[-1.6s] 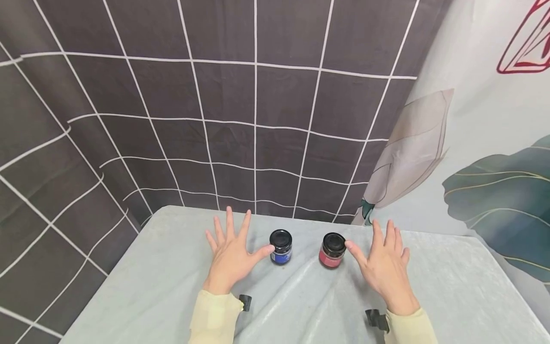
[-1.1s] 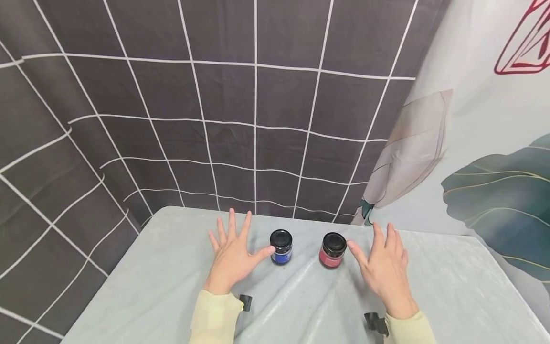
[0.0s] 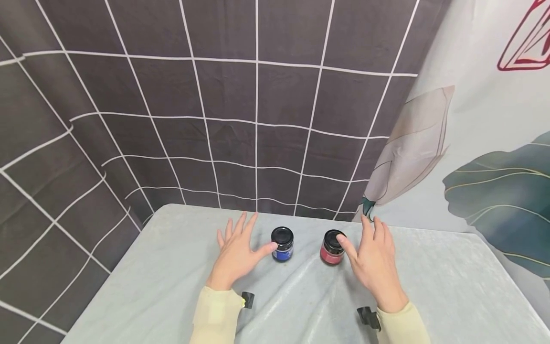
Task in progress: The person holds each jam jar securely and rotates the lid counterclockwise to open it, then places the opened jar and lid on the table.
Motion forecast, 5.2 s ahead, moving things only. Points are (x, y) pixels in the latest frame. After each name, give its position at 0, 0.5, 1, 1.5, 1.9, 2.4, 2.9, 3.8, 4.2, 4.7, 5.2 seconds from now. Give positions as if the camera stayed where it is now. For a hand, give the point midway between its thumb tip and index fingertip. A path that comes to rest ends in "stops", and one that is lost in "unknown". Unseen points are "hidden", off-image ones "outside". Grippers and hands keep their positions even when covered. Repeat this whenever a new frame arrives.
right hand: (357, 227) (350, 225) (343, 226) (336, 228) (331, 228) (324, 229) (317, 229) (303, 231) (299, 231) (294, 232) (291, 232)

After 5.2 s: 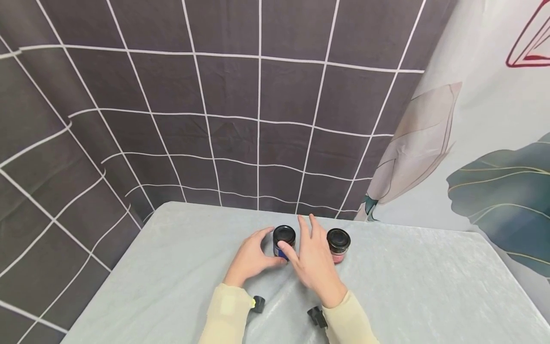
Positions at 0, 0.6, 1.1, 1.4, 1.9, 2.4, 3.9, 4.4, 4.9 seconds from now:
black jar lid: (284, 234) (284, 234) (284, 234) (283, 233) (283, 234) (283, 234) (290, 231) (293, 229) (294, 229)
left hand: (282, 244) (284, 245) (287, 246) (288, 249) (287, 247) (287, 247) (291, 241) stops
right hand: (293, 231) (289, 229) (286, 229) (285, 231) (283, 233) (283, 235) (289, 227) (292, 224) (294, 223)

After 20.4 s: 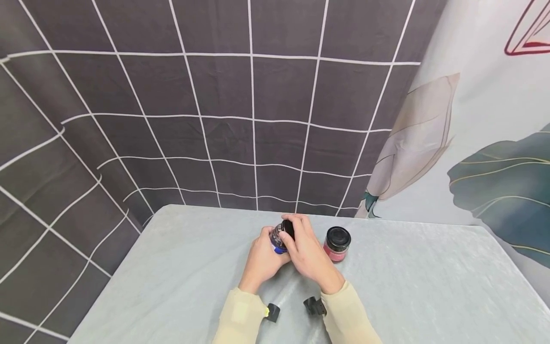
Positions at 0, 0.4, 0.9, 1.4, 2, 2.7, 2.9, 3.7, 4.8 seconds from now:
left hand: (289, 242) (287, 241) (286, 241) (283, 242) (282, 241) (280, 240) stops

